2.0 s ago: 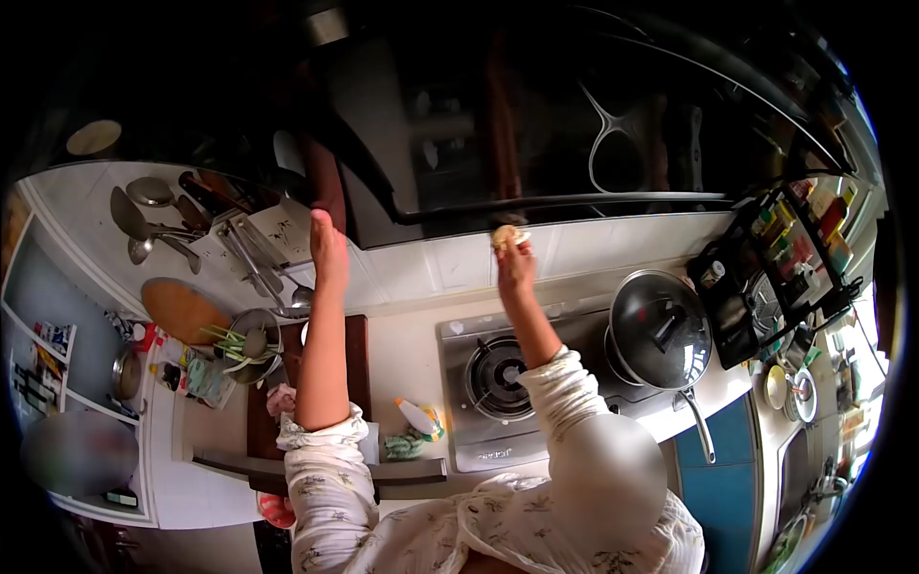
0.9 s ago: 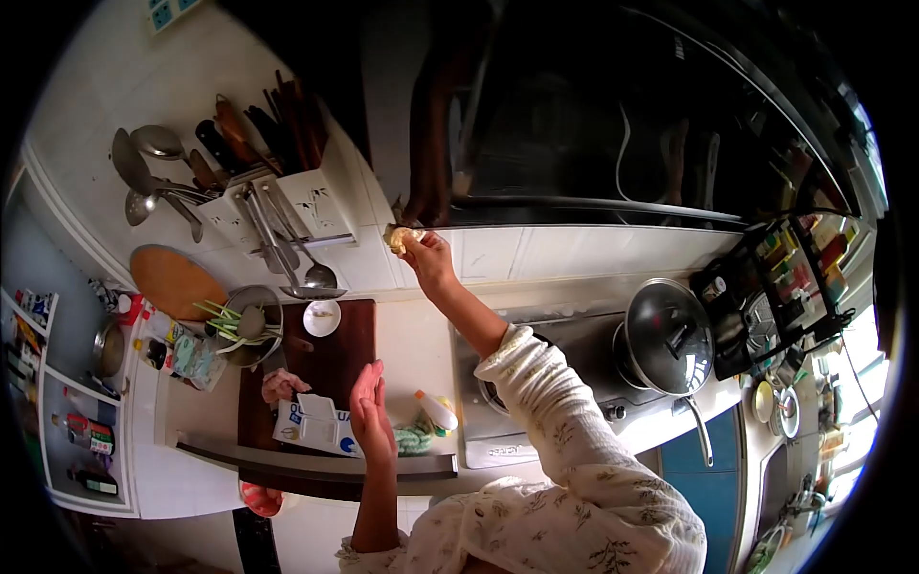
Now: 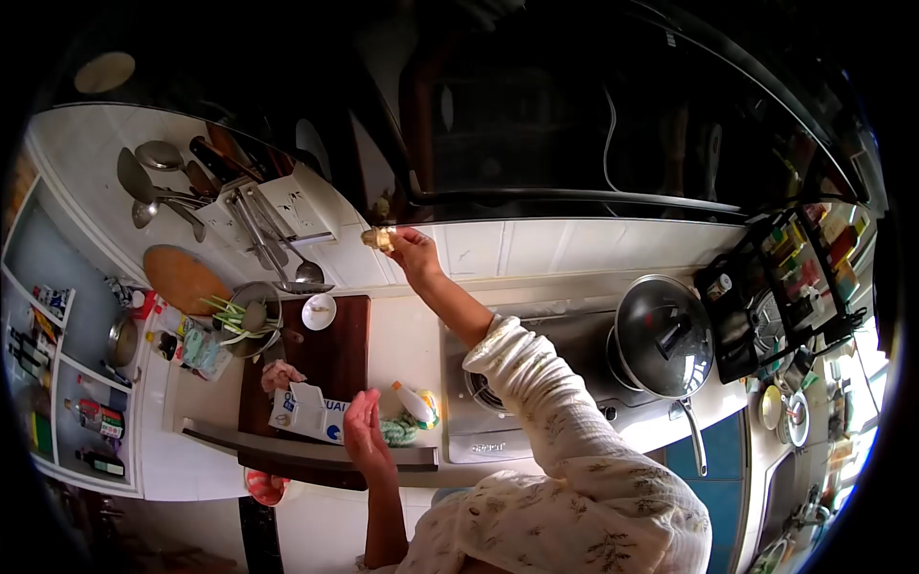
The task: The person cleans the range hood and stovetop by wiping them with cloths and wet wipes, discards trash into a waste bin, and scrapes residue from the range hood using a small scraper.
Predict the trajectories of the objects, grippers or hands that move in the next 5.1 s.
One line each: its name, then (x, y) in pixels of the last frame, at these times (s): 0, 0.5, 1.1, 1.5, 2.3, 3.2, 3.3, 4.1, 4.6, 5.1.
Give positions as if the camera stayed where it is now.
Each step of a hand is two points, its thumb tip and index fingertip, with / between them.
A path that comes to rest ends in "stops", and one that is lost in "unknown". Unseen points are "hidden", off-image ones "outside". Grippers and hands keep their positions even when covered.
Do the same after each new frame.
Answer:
crumpled grease-stained wet wipe: (379, 238) (364, 283) (390, 232) (494, 226) (593, 225) (663, 224) (683, 224) (726, 228) (656, 224) (649, 226)
left hand: (352, 422)/(362, 396) (377, 430)/(387, 406) (373, 419)/(384, 398) (407, 434)/(418, 411) (489, 408)/(499, 389) (601, 403)/(603, 387) (609, 401)/(610, 383) (618, 395)/(615, 380) (605, 390)/(608, 377) (539, 405)/(546, 388)
right hand: (390, 233)/(389, 236) (373, 276)/(376, 278) (397, 234)/(397, 229) (504, 225)/(503, 222) (598, 223)/(598, 219) (667, 226)/(666, 223) (691, 225)/(690, 222) (731, 229)/(730, 224) (660, 224)/(659, 217) (657, 226)/(651, 216)

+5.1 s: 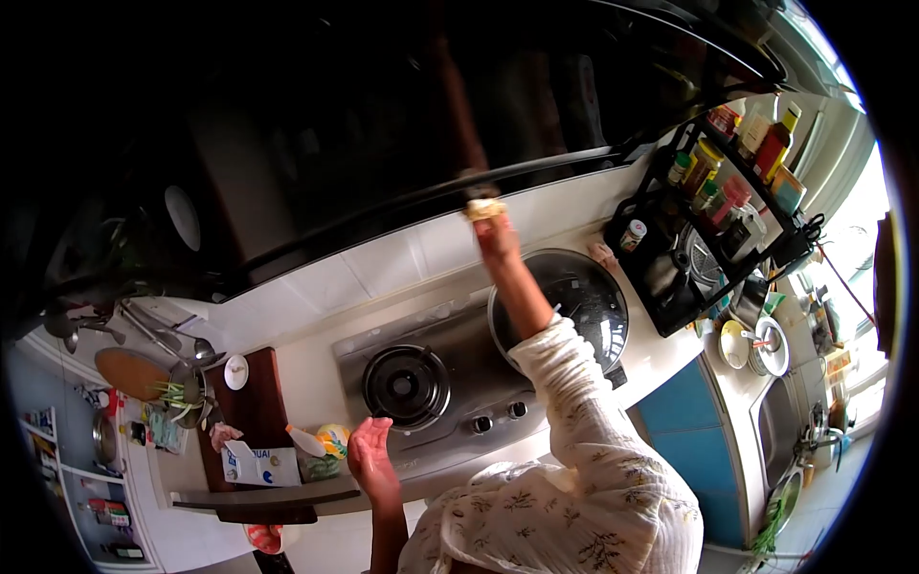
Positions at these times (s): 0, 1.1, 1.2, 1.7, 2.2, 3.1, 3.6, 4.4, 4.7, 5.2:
crumpled grease-stained wet wipe: (484, 210) (385, 242) (403, 234) (378, 332) (374, 369) (389, 370) (350, 232) (360, 231) (319, 246) (359, 245)
left hand: (357, 440)/(369, 421) (332, 451)/(344, 434) (329, 455)/(339, 437) (345, 456)/(348, 436) (398, 474)/(393, 460) (388, 467)/(387, 454) (387, 469)/(386, 457) (391, 472)/(389, 460) (390, 468)/(390, 460) (372, 472)/(369, 464)
right hand: (491, 206)/(486, 196) (393, 237)/(388, 228) (411, 230)/(404, 221) (387, 334)/(380, 324) (379, 371)/(378, 360) (390, 370)/(391, 362) (352, 241)/(350, 228) (361, 236)/(359, 226) (323, 242)/(317, 239) (366, 238)/(360, 233)

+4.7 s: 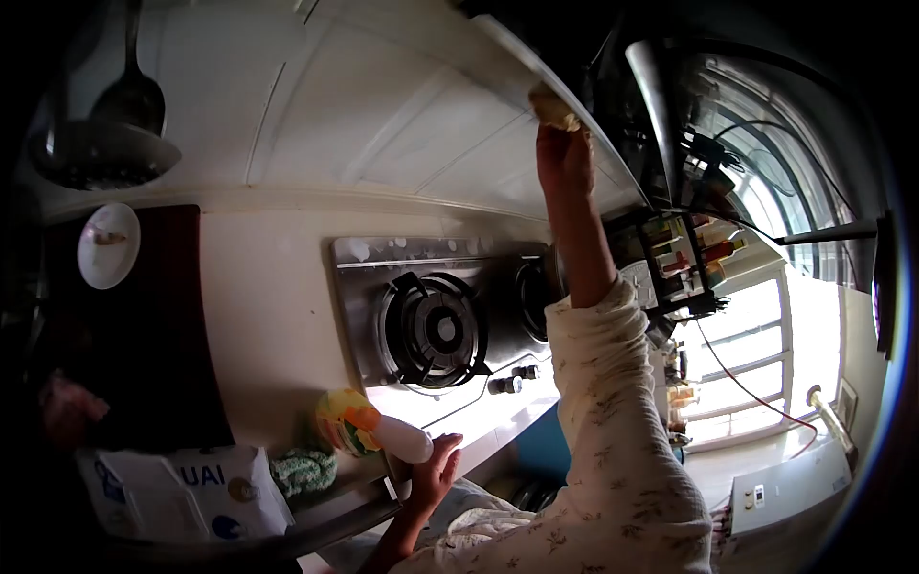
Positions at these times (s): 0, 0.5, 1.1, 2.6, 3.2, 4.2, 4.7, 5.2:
crumpled grease-stained wet wipe: (553, 109) (579, 147) (542, 145) (508, 105) (535, 123) (562, 137) (583, 156) (574, 177)
left hand: (461, 451)/(460, 440) (505, 460)/(502, 449) (551, 476)/(550, 458) (598, 364)/(595, 340) (549, 104)/(552, 73) (528, 241)/(500, 209) (541, 275)/(522, 245) (576, 290)/(562, 263)
right hand: (579, 115)/(576, 106) (594, 149)/(587, 137) (558, 138)/(548, 124) (534, 77)/(523, 65) (555, 98)/(544, 83) (584, 110)/(574, 98) (602, 138)/(593, 129) (583, 176)/(584, 165)

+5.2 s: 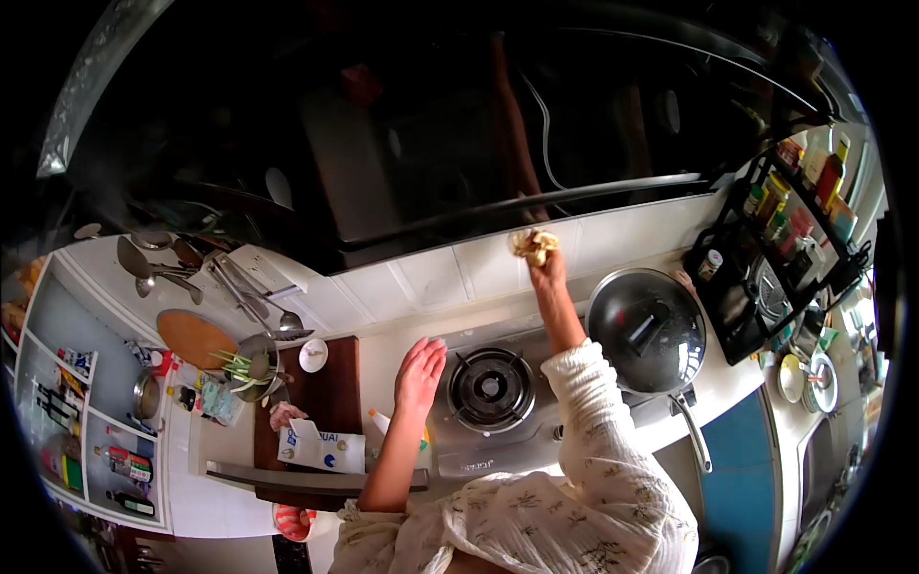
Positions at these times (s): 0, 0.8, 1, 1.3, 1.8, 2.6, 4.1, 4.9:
crumpled grease-stained wet wipe: (534, 244) (469, 353) (449, 350) (449, 360) (436, 355) (409, 320) hidden hidden
left hand: (421, 352)/(426, 339) (440, 354)/(442, 352) (446, 369)/(443, 354) (440, 373)/(442, 358) (437, 370)/(411, 341) (410, 327)/(404, 316) (372, 243)/(374, 232) (351, 248)/(349, 244)
right hand: (547, 236)/(540, 228) (489, 346)/(489, 335) (458, 382)/(453, 357) (463, 373)/(465, 348) (459, 361)/(461, 352) (452, 372)/(444, 354) (506, 416)/(502, 406) (496, 420)/(494, 410)

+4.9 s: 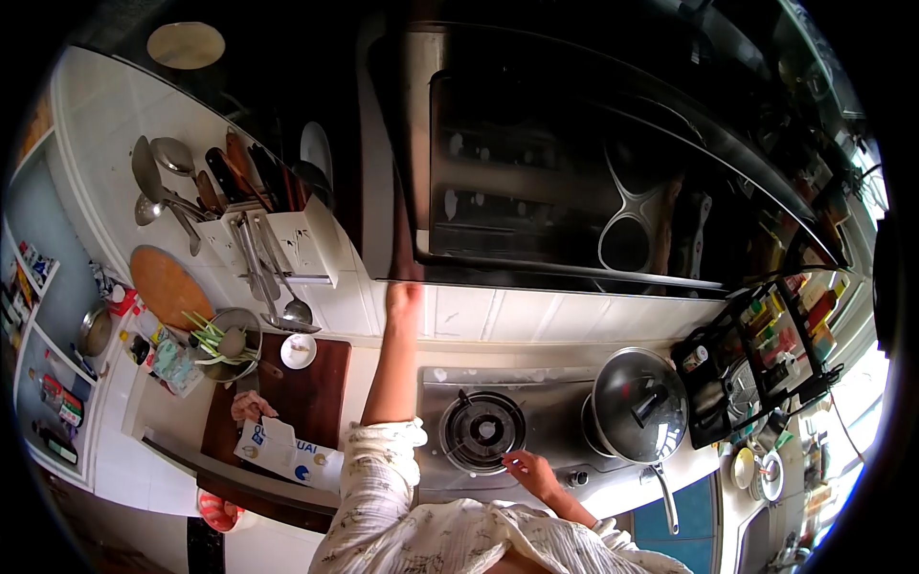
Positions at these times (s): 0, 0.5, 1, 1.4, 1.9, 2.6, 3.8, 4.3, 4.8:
left hand: (405, 258)/(402, 252) (441, 262)/(434, 249) (469, 266)/(462, 258) (531, 273)/(519, 270) (419, 260)/(413, 249) (531, 264)/(531, 263) (569, 267)/(564, 263) (602, 281)/(596, 272) (627, 276)/(620, 266)
right hand: (508, 466)/(507, 456) (511, 470)/(509, 459) (511, 468)/(508, 460) (521, 468)/(518, 460) (506, 481)/(503, 471) (594, 445)/(592, 433) (617, 414)/(611, 403) (629, 433)/(625, 422) (625, 440)/(621, 429)

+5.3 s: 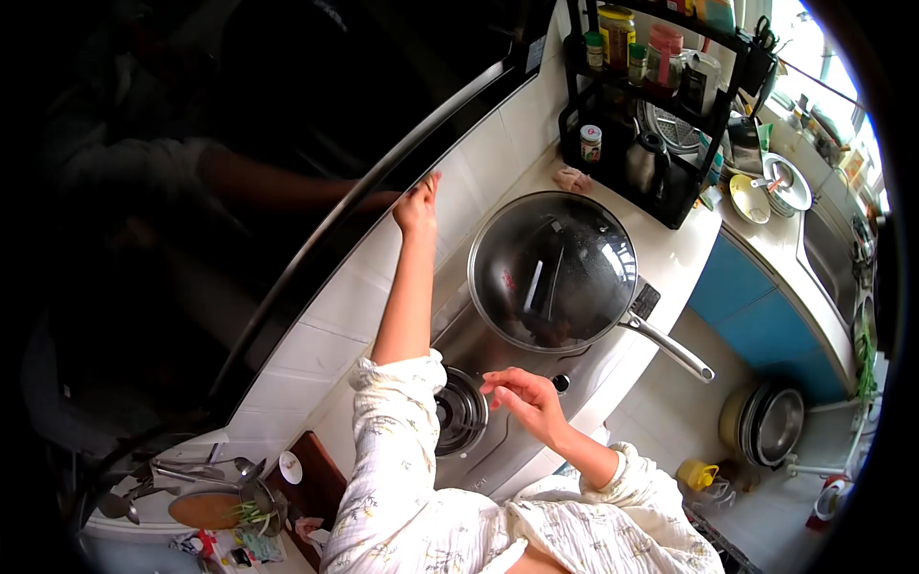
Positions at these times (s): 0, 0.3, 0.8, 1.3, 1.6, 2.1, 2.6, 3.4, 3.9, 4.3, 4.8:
crumpled grease-stained wet wipe: hidden (426, 258) (406, 394) (384, 318) (421, 197) (396, 212) (448, 156) (519, 94) (505, 106) (460, 148) (406, 198)
left hand: (426, 187)/(415, 172) (434, 269)/(426, 250) (411, 410)/(414, 384) (364, 487)/(364, 449) (370, 450)/(368, 420) (379, 368)/(376, 348) (307, 296)/(335, 258) (294, 308)/(313, 249) (294, 310)/(330, 256) (294, 311)/(325, 251) (296, 308)/(320, 247)
right hand: (499, 391)/(488, 380) (521, 386)/(509, 376) (455, 406)/(425, 391) (399, 324)/(389, 312) (417, 196)/(412, 184) (384, 192)/(373, 189) (431, 140)/(424, 137) (517, 75)/(512, 70) (494, 88)/(487, 83) (439, 137)/(436, 133) (392, 174)/(378, 172)

